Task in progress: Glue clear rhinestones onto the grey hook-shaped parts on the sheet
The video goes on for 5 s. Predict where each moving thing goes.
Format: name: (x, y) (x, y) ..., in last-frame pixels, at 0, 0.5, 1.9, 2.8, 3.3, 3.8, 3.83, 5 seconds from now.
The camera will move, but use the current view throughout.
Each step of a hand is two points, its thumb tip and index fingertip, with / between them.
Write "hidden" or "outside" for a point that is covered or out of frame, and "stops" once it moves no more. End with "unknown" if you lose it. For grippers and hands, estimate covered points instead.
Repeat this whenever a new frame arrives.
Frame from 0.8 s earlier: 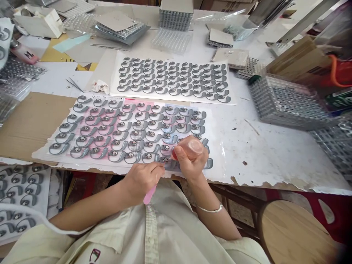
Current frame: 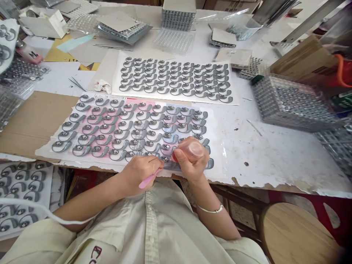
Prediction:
glue squeeze bottle with red cap: (188, 152) (187, 152) (185, 153) (199, 116) (184, 128) stops
pink tweezers: (151, 178) (148, 165) (147, 158) (153, 166) (156, 174) stops
left hand: (157, 167)/(163, 169) (159, 163)/(162, 164) (159, 160)/(161, 163) (162, 155)/(167, 154) (160, 158)/(167, 158) stops
right hand: (175, 148)/(177, 156) (175, 149)/(177, 155) (173, 151)/(174, 156) (199, 105)/(196, 113) (174, 122)/(178, 132) (170, 126)/(176, 134) stops

